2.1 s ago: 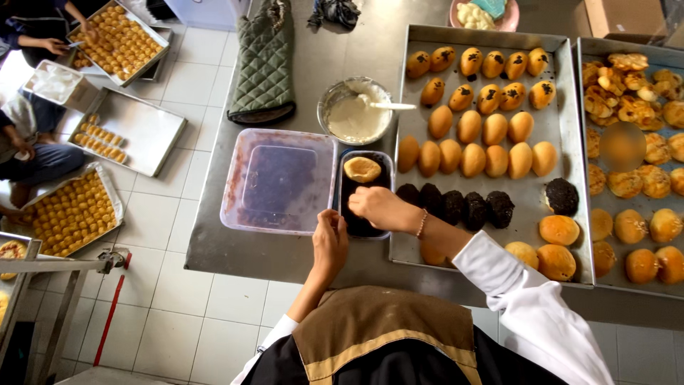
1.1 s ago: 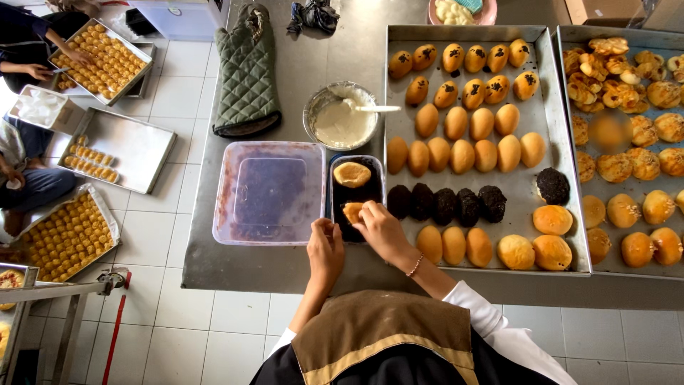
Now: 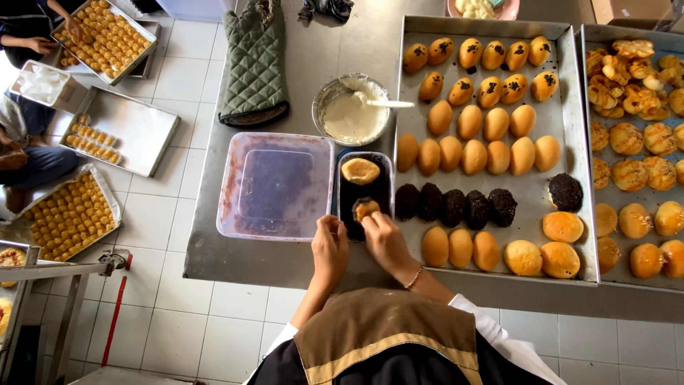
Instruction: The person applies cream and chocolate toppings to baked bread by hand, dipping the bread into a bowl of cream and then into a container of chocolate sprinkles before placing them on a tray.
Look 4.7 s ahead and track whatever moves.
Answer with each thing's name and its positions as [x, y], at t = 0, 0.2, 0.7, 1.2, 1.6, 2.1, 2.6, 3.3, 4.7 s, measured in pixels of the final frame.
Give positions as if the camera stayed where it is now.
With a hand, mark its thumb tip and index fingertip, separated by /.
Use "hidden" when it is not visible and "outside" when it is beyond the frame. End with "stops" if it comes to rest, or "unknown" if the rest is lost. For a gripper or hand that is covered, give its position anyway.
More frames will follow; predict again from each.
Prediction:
oval bun with chocolate coating: [366, 209] [362, 206] [355, 209] [360, 219] [360, 210] [363, 203] [372, 220] [382, 202] [523, 207]
left hand: [341, 223]/[335, 220] [340, 224]/[335, 219] [338, 222]/[331, 216] [338, 221]/[332, 215] [339, 223]/[332, 215] [327, 222]/[320, 216] [328, 221]/[320, 215] [333, 220]/[324, 214] [342, 224]/[336, 224]
right hand: [364, 221]/[363, 221] [365, 217]/[363, 217] [353, 224]/[354, 222] [363, 216]/[362, 215] [355, 204]/[361, 205] [373, 199]/[372, 203] [359, 207]/[363, 208] [395, 202]/[387, 202] [363, 177]/[363, 177]

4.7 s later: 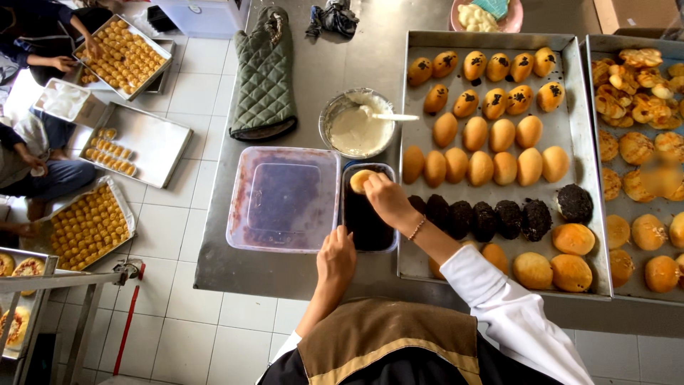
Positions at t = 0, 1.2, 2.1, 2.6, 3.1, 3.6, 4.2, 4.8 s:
oval bun with chocolate coating: [363, 181] [370, 196] [361, 202] [363, 190] [371, 186] [377, 203] [379, 192] [374, 223]
right hand: [371, 189]/[371, 190] [373, 206]/[371, 202] [361, 202]/[353, 205] [370, 191]/[366, 186] [378, 185]/[377, 183] [383, 202]/[382, 201] [387, 187]/[380, 186] [368, 233]/[364, 224]

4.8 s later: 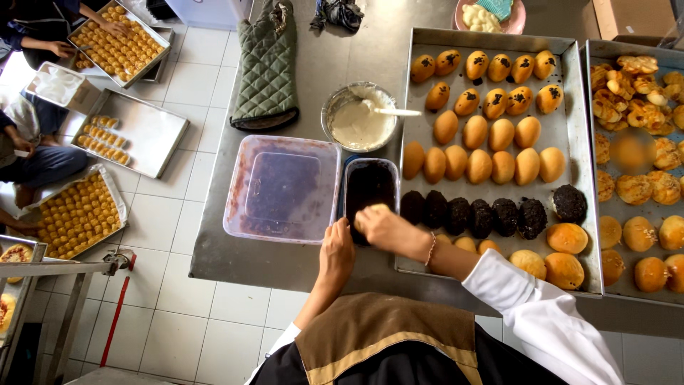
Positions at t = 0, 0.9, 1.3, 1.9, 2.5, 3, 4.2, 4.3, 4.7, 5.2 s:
oval bun with chocolate coating: [374, 217] [387, 178] [367, 185] [362, 218] [426, 243] [407, 246] stops
oval golden bun: [440, 242] [440, 242] [440, 242] [440, 242] [440, 242] hidden [462, 252] [464, 247] [350, 157] [313, 132]
oval golden bun: [465, 246] [465, 246] [465, 246] [465, 246] [465, 246] [465, 246] [497, 225] [503, 206] [371, 111] [344, 111]
left hand: [348, 229]/[346, 221] [349, 230]/[346, 226] [348, 230]/[344, 220] [348, 228]/[340, 221] [354, 225]/[348, 221] [378, 227]/[373, 221] [450, 270]/[446, 254] [450, 264]/[449, 244] [345, 182]/[351, 168] [319, 176]/[322, 164]
right hand: [367, 227]/[363, 218] [398, 164]/[387, 161] [359, 193]/[357, 186] [367, 221]/[360, 215] [436, 241]/[430, 227] [435, 248]/[441, 233] [478, 237]/[486, 227] [491, 211]/[488, 201] [368, 131]/[377, 116] [350, 137]/[356, 126]

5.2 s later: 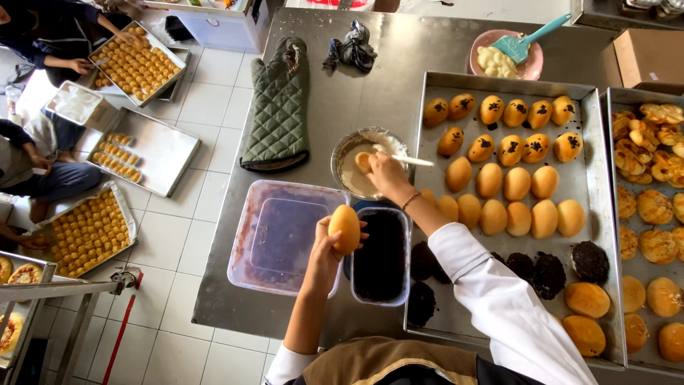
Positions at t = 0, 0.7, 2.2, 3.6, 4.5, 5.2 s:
oval golden bun: [343, 229] [334, 227] [366, 123] [360, 121] [366, 125] [372, 136]
oval golden bun: [366, 161] hidden [391, 122] stops
left hand: [337, 232]/[341, 216] [319, 227]/[331, 215] [367, 125]/[354, 123] [356, 124]/[360, 126] [357, 123]/[359, 127] [367, 126]/[366, 134]
right hand: [367, 176]/[374, 166] [362, 165]/[360, 165] [398, 121]/[403, 121] [393, 130]/[395, 131] [394, 133]/[393, 134] [393, 141]/[389, 134]

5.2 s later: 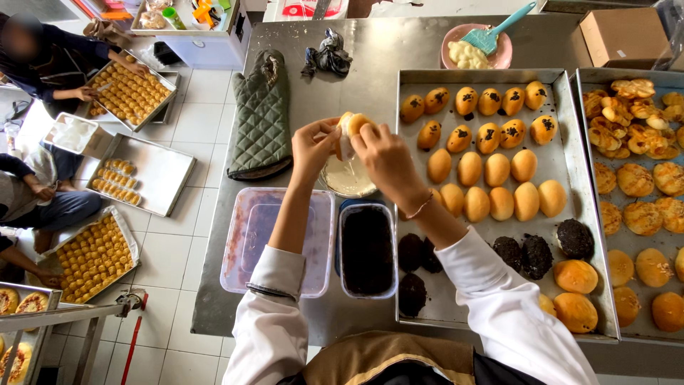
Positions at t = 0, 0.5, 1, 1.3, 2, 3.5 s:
oval golden bun: [344, 137] [343, 136] [335, 123] [325, 116] [345, 128] [333, 117]
oval golden bun: [358, 126] [367, 124] [362, 137] [364, 153] [386, 134] [365, 110]
left hand: [340, 128]/[340, 137] [323, 128]/[320, 136] [324, 123]/[327, 128] [309, 119]/[316, 124] [332, 133]/[336, 137] [321, 121]/[324, 127]
right hand: [365, 140]/[360, 133] [375, 128]/[376, 127] [365, 144]/[369, 143] [371, 157]/[368, 153] [397, 139]/[391, 141] [376, 117]/[372, 112]

